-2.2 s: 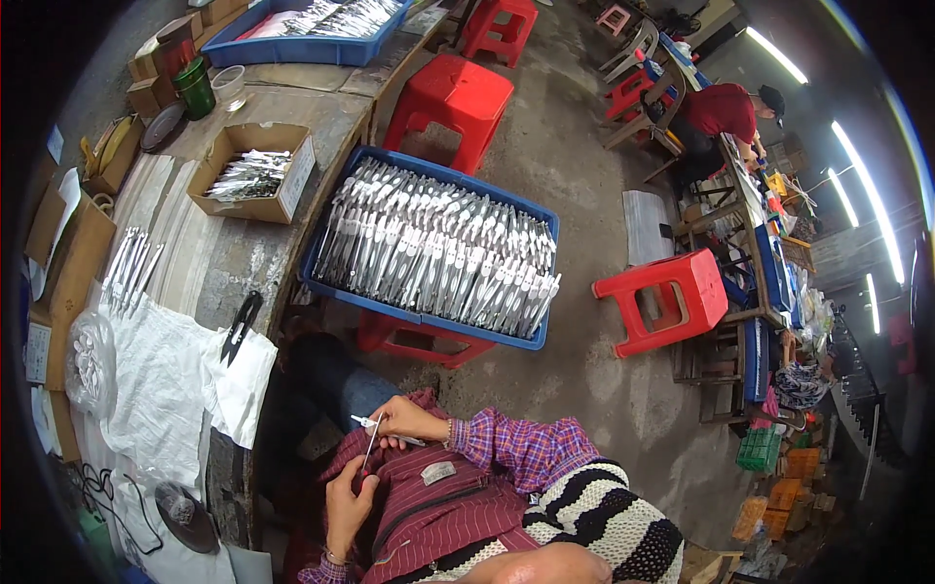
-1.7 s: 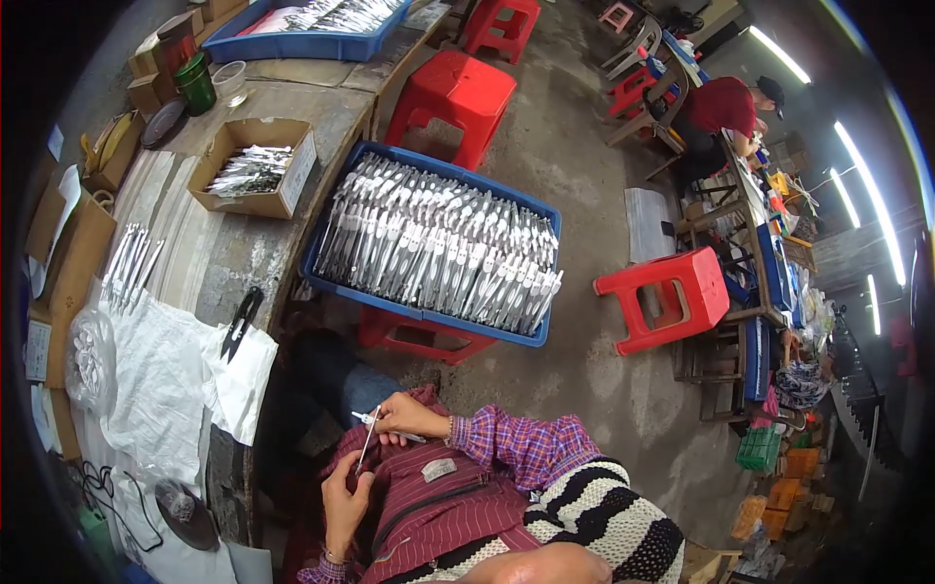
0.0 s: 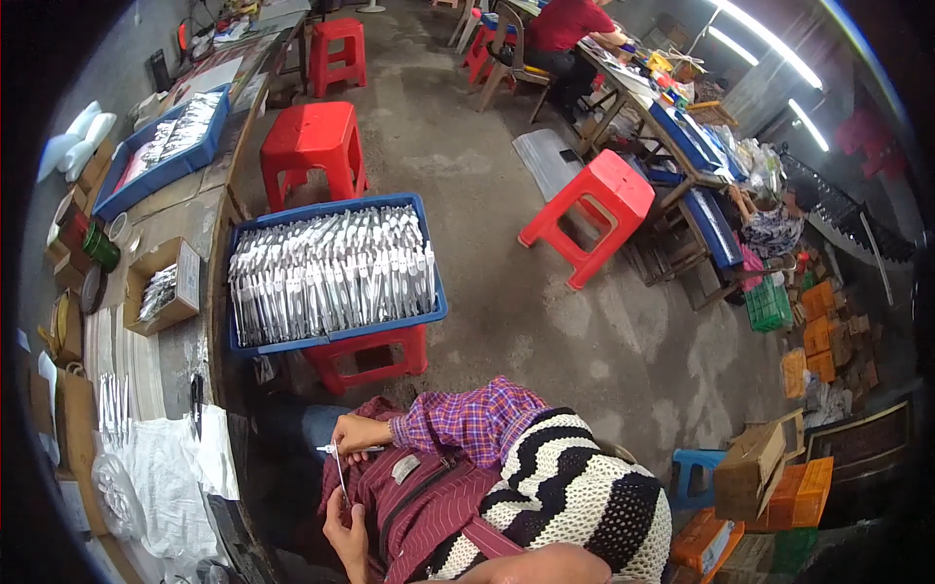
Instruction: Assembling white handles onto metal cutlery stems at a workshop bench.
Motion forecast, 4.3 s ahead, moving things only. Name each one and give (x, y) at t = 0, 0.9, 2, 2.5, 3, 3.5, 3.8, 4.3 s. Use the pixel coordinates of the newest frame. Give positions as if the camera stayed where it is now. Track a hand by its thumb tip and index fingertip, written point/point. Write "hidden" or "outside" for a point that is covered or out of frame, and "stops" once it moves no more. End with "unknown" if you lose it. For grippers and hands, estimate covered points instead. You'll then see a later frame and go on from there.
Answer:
red-handled metal file: (343, 482) (341, 491) (336, 479) (342, 485) (339, 496) (335, 505) (344, 505) (341, 499)
left hand: (359, 506)/(342, 489) (354, 510)/(340, 495) (343, 497)/(333, 483) (351, 510)/(341, 496) (348, 513)/(337, 501) (337, 513)/(335, 502) (339, 512)/(351, 501) (345, 510)/(340, 497)
right hand: (341, 453)/(340, 459) (339, 460)/(343, 465) (339, 459)/(344, 463) (352, 451)/(355, 457) stops

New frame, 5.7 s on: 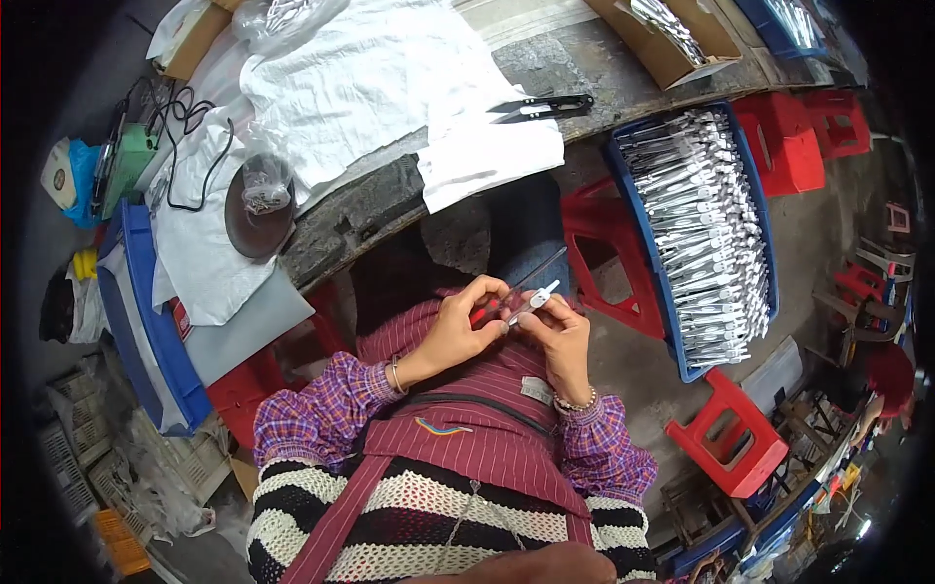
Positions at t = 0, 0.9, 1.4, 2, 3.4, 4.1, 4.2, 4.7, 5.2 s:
red-handled metal file: (505, 295) (505, 290) (503, 296) hidden (444, 260) (435, 241) (448, 251) (511, 302) (288, 289)
metal stem with white handle: (530, 307) (516, 329) (524, 324) (503, 298) (499, 334) (517, 320) (523, 343) (527, 354) (527, 338)
white sponge pad: hidden hidden hidden (131, 369) (457, 250) (464, 265) (496, 287) (506, 296) (318, 260)
left hand: (504, 324)/(507, 296) (507, 344)/(504, 307) (507, 340)/(508, 306) (151, 292)/(140, 283) (461, 279)/(453, 259) (468, 284)/(447, 252) (495, 307)/(477, 272) (498, 310)/(489, 276) (314, 273)/(283, 246)
right hand: (523, 316)/(523, 299) (517, 330)/(510, 309) (524, 316)/(514, 306) (499, 293)/(494, 294) (492, 331)/(480, 310) (515, 310)/(502, 293) (528, 303)/(502, 299) (524, 312)/(498, 325) (533, 304)/(491, 313)

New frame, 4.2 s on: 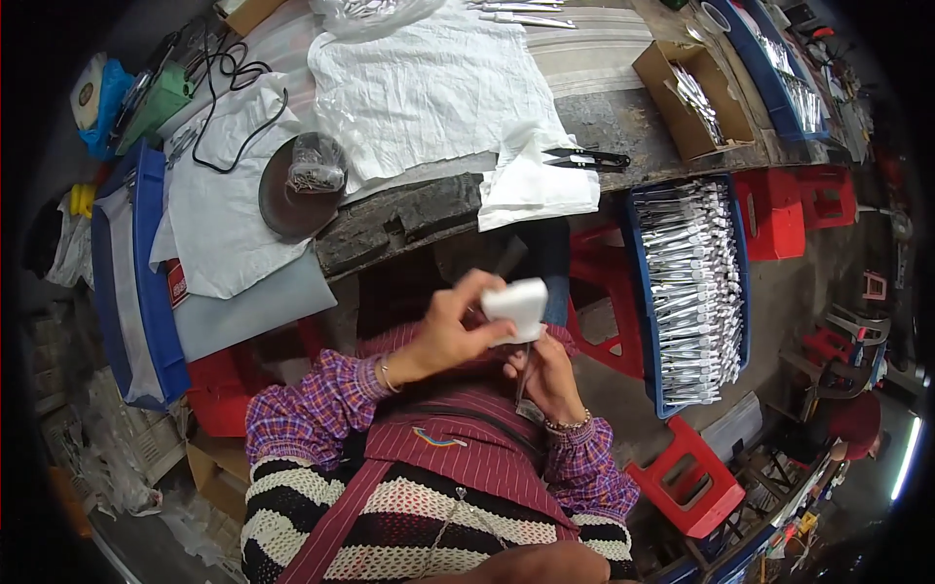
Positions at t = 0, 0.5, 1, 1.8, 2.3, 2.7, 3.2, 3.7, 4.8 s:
red-handled metal file: (475, 269) (525, 325) (315, 275) (94, 298) (237, 216) (351, 262) (377, 270) (399, 275) (483, 257)
metal stem with white handle: (524, 365) (526, 376) (527, 361) (541, 345) (642, 323) (697, 267) (686, 240) (691, 246) hidden
white sponge pad: (516, 310) (520, 319) (359, 252) (119, 304) hidden hidden hidden hidden hidden
left hand: (513, 327)/(502, 293) (511, 331)/(509, 299) (344, 265)/(318, 231) (108, 300)/(97, 297) (275, 238)/(280, 234) (367, 281)/(371, 272) (390, 294)/(392, 284) (405, 305)/(409, 294) (470, 289)/(479, 278)
right hand: (535, 330)/(510, 323) (528, 338)/(503, 346) (536, 331)/(497, 335) (546, 325)/(524, 317) (650, 310)/(651, 294) (708, 255)/(706, 253) (685, 230)/(709, 228) (699, 244)/(710, 232) (646, 510)/(534, 482)

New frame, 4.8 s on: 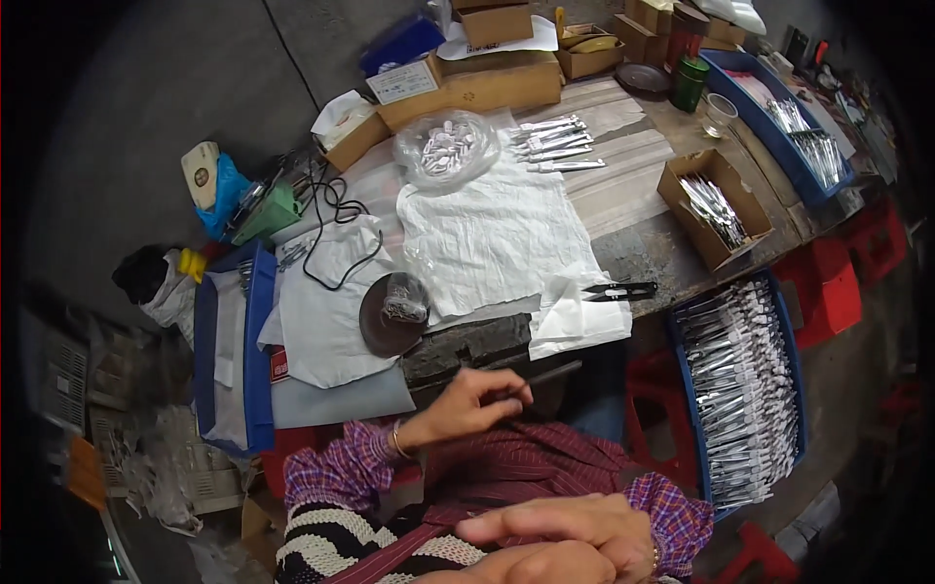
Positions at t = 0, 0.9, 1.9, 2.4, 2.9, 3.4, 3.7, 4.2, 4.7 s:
red-handled metal file: (532, 381) (544, 122) (534, 145) (511, 167) (520, 166) (525, 162) (531, 171) (544, 194) (508, 277)
metal stem with white handle: hidden hidden hidden hidden hidden hidden hidden (514, 150) (533, 342)
left hand: (520, 406)/(528, 398) (535, 134)/(535, 134) (525, 154)/(525, 152) (500, 167)/(493, 167) (507, 167)/(501, 163) (506, 168)/(498, 162) (502, 139)/(495, 138) (526, 186)/(521, 193) (510, 293)/(504, 282)
right hand: (583, 546)/(501, 509) (538, 253)/(546, 219) (537, 262)/(542, 232) (528, 333)/(533, 323) (537, 413)/(536, 407) (548, 472)/(548, 457) (544, 462)/(542, 457) (555, 457)/(552, 450) (557, 453)/(557, 452)

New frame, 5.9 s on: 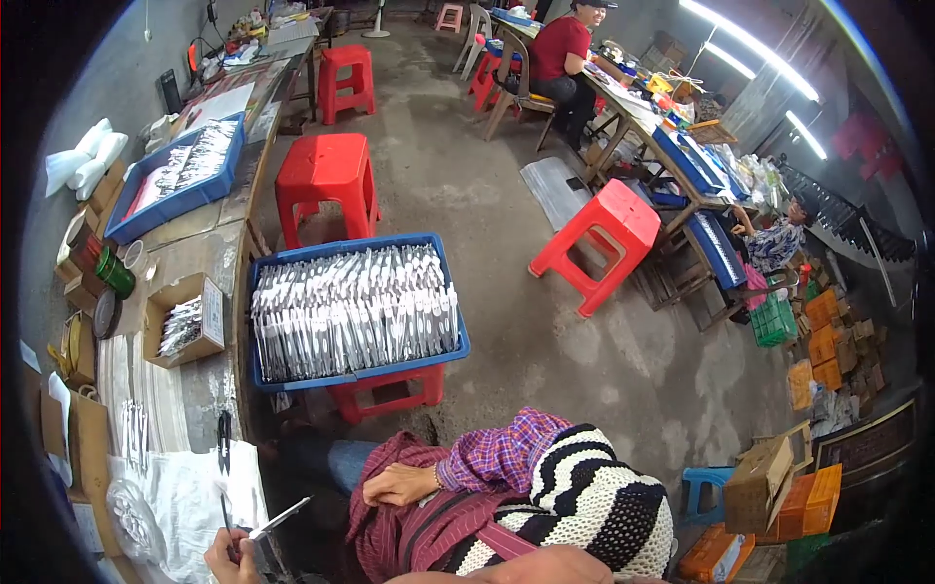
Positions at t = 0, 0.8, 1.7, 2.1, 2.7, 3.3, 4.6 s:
red-handled metal file: (228, 529) (242, 527) (265, 523) (278, 522) (286, 522) (310, 528) (331, 524)
metal stem with white handle: (278, 520) (293, 518) (316, 515) (328, 513) (338, 514) (361, 520) (381, 520)
left hand: (235, 535)/(227, 534) (253, 536)/(252, 535) (283, 536)/(283, 533) (297, 532)/(294, 529) (306, 529)/(307, 532) (327, 537)/(323, 537) (353, 536)/(355, 539)
right hand: (381, 502)/(379, 503) (376, 500)/(377, 500) (377, 498)/(377, 501) (371, 497)/(372, 500) (372, 496)/(371, 496) (372, 496)/(371, 499) (366, 490)/(367, 494)

